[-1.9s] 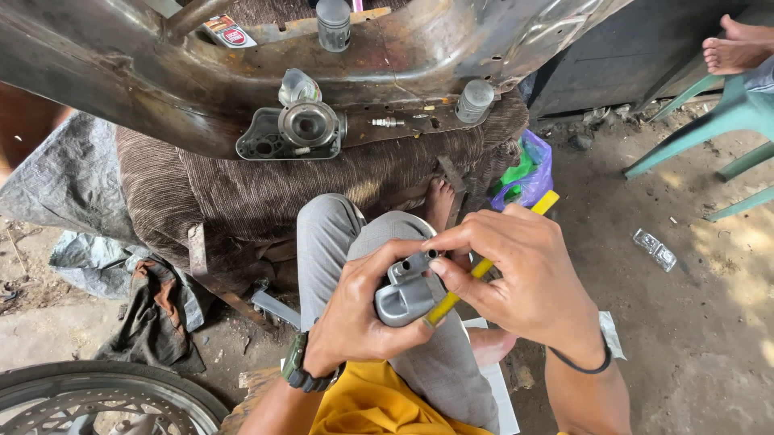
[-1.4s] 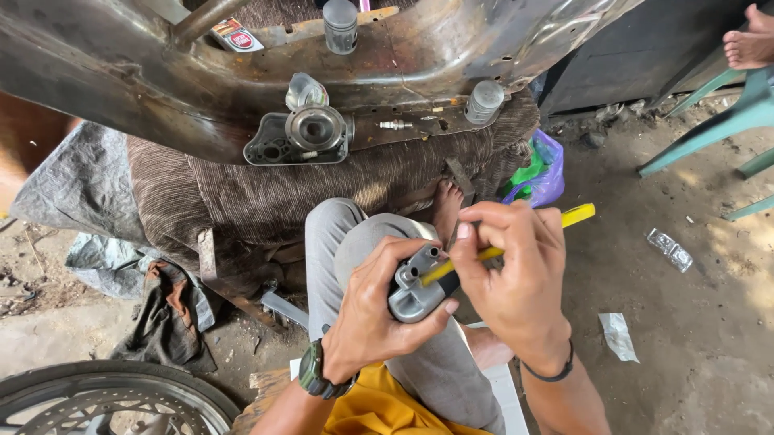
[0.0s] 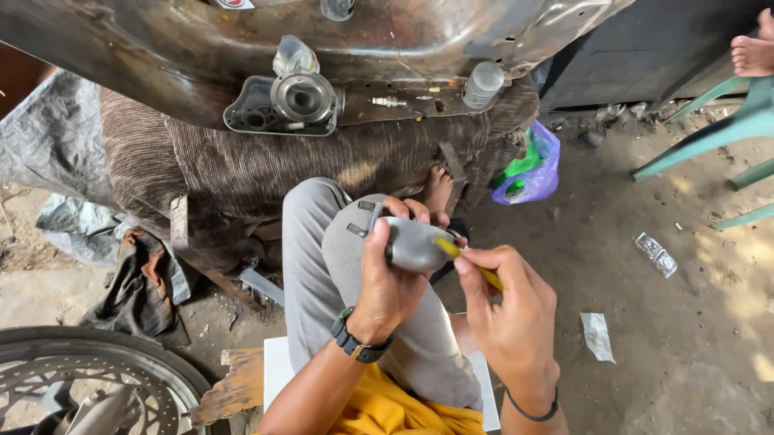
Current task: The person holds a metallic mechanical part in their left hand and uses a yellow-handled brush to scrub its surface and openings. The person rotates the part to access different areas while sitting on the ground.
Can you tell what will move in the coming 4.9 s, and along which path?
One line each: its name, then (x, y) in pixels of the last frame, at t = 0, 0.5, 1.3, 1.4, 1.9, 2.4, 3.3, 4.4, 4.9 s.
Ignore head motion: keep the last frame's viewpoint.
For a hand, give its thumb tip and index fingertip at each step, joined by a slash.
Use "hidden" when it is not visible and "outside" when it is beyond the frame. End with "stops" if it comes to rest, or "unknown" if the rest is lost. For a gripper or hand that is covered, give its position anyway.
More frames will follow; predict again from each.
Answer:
rounded gray metal mechanical part: (411, 244) (396, 234) (397, 233) (401, 228) (407, 227) (411, 243) (412, 247) (403, 246) (396, 245)
yellow-handled brush: (486, 273) (471, 269) (468, 274) (453, 283) (468, 269) (478, 267) (476, 271) (461, 283) (460, 284)
left hand: (385, 222)/(404, 225) (367, 198)/(391, 223) (361, 196)/(393, 221) (359, 196)/(393, 218) (376, 204)/(404, 208) (383, 208)/(408, 226) (396, 210)/(414, 243) (384, 208)/(399, 240) (371, 208)/(393, 235)
right hand: (464, 267)/(468, 261) (444, 262)/(448, 260) (442, 264)/(448, 262) (431, 279)/(435, 272) (445, 258)/(449, 258) (445, 260)/(448, 260) (442, 264)/(446, 263) (436, 277)/(442, 274) (430, 278)/(440, 276)

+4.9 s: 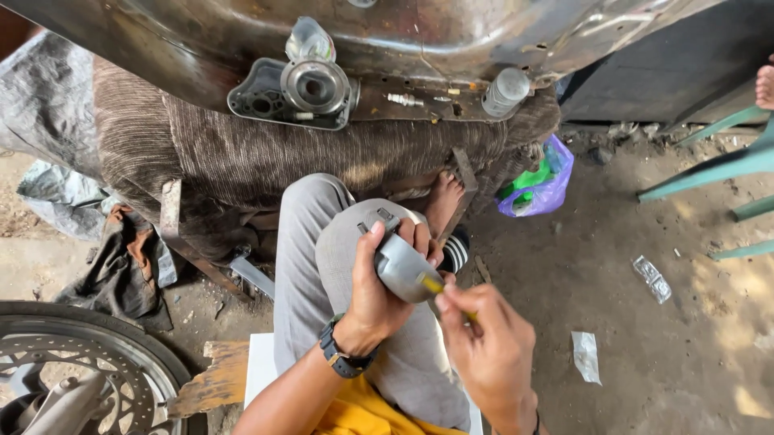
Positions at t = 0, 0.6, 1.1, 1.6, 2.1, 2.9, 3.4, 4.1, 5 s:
rounded gray metal mechanical part: (404, 267) (402, 265) (406, 266) (404, 267) (407, 270) (408, 269) (415, 253) (417, 256) (421, 269)
yellow-handled brush: (469, 317) (458, 320) (459, 321) (459, 320) (462, 320) (468, 315) (467, 307) (478, 302) (479, 292)
left hand: (381, 225)/(401, 255) (377, 224)/(396, 256) (379, 225)/(400, 255) (379, 225)/(401, 254) (384, 229)/(405, 256) (386, 229)/(404, 258) (376, 223)/(413, 223) (383, 225)/(415, 238) (399, 228)/(425, 244)
right hand: (437, 306)/(448, 304) (433, 313)/(435, 307) (433, 312)/(439, 307) (435, 312)/(439, 306) (435, 310)/(438, 304) (433, 307)/(439, 303) (436, 296)/(442, 289) (448, 291)/(449, 288) (432, 311)/(450, 259)

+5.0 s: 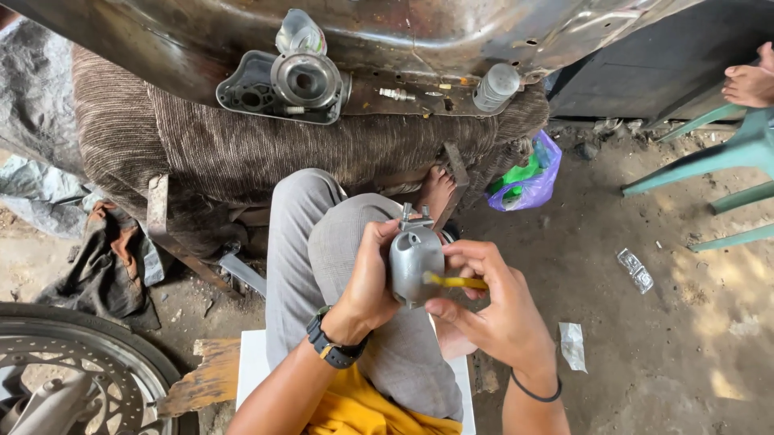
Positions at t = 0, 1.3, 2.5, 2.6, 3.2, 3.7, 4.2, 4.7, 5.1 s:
yellow-handled brush: (474, 284) (490, 294) (478, 305) (489, 305) (488, 307) (492, 313) (483, 313) (466, 318) (485, 308)
left hand: (394, 222)/(420, 238) (398, 231)/(446, 217) (398, 251)/(429, 231) (404, 249)/(431, 236) (406, 251)/(429, 239) (399, 247)/(426, 242) stops
right hand: (428, 304)/(445, 252) (437, 303)/(471, 253) (474, 317)/(479, 311) (482, 315)/(491, 304) (491, 325)/(494, 305) (485, 323)/(488, 304) (479, 330)/(485, 308) (463, 335)/(472, 315) (483, 325)/(492, 303)

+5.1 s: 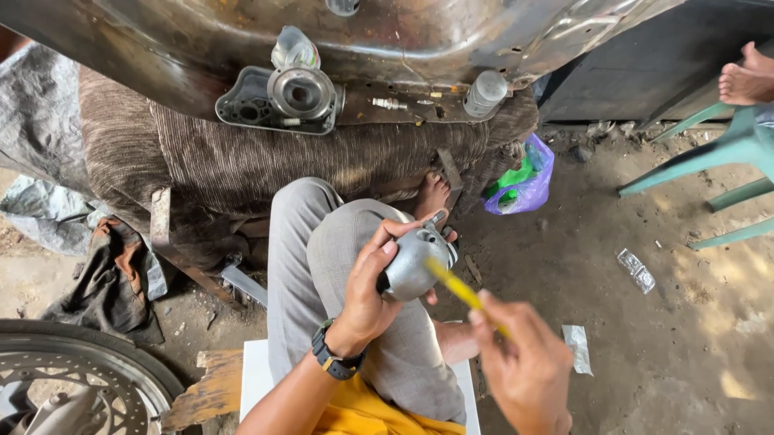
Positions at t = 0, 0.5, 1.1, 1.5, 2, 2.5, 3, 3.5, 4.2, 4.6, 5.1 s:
rounded gray metal mechanical part: (416, 262) (417, 263) (423, 264) (420, 262) (412, 263) (408, 263) (407, 261) (403, 270) (405, 274) (406, 271) (411, 275)
yellow-handled brush: (476, 304) (478, 304) (473, 307) (467, 310) (462, 308) (475, 296) (478, 292) (479, 298) (487, 288) stops
left hand: (393, 244)/(417, 238) (400, 249)/(417, 242) (403, 248)/(418, 244) (399, 246)/(419, 241) (388, 248)/(414, 235) (387, 251)/(412, 234) (386, 250)/(411, 235) (377, 251)/(414, 241) (386, 258)/(419, 248) (385, 257)/(416, 245) (391, 259)/(418, 251)
right hand: (475, 322)/(483, 300) (476, 323)/(483, 302) (475, 324)/(480, 307) (465, 328)/(472, 310) (459, 329)/(467, 309) (473, 313)/(481, 293) (481, 307)/(484, 288) (477, 315)/(481, 297) (490, 304)/(492, 289) (491, 303)/(492, 294) (483, 299)/(485, 289)

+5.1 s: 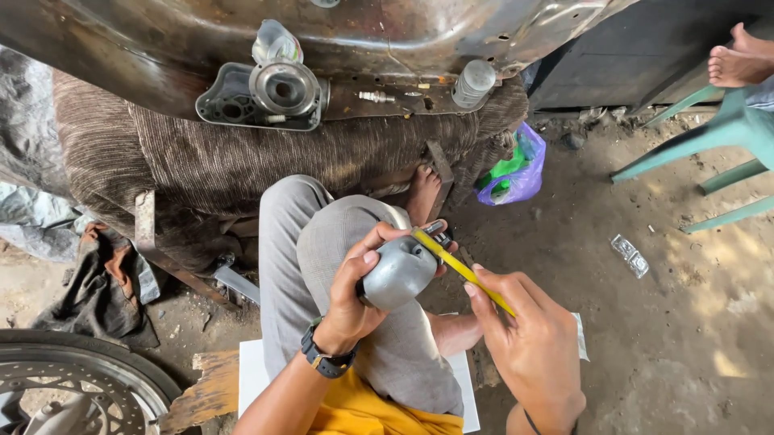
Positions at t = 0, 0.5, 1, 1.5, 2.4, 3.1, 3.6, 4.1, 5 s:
rounded gray metal mechanical part: (399, 271) (400, 275) (396, 272) (395, 263) (395, 259) stops
yellow-handled brush: (474, 279) (476, 279) (472, 312) (466, 302) (466, 299) (451, 308) (453, 301) (455, 294) (442, 307)
left hand: (378, 255)/(406, 246) (380, 260)/(410, 246) (372, 258)/(400, 246) (372, 246)/(409, 222) (373, 245)/(405, 219) (370, 246)/(401, 218) stops
right hand: (473, 292)/(476, 281) (481, 296)/(480, 286) (471, 329)/(470, 308) (468, 316)/(472, 301) (466, 311)/(468, 293) (451, 324)/(455, 306) (455, 322)/(459, 300) (460, 314)/(463, 295) (447, 324)/(450, 302)

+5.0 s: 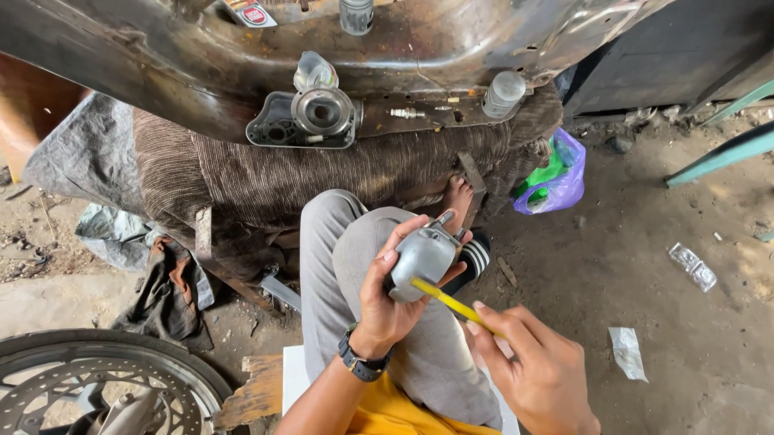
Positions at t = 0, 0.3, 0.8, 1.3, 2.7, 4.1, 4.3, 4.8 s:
rounded gray metal mechanical part: (422, 261) (421, 262) (431, 271) (434, 274) (433, 272) (427, 275) stops
yellow-handled brush: (470, 314) (466, 315) (481, 320) (502, 314) (497, 300) (495, 310) (495, 307) (486, 316)
left hand: (396, 253)/(425, 224) (394, 252)/(427, 221) (408, 256)/(447, 233) (414, 256)/(452, 236) (411, 254)/(449, 232) (405, 256)/(444, 232) stops
right hand: (476, 330)/(479, 309) (469, 336)/(475, 316) (483, 339)/(491, 321) (502, 332)/(507, 321) (496, 317)/(502, 299) (492, 328)/(500, 314) (492, 327)/(498, 312) (487, 335)/(489, 318)

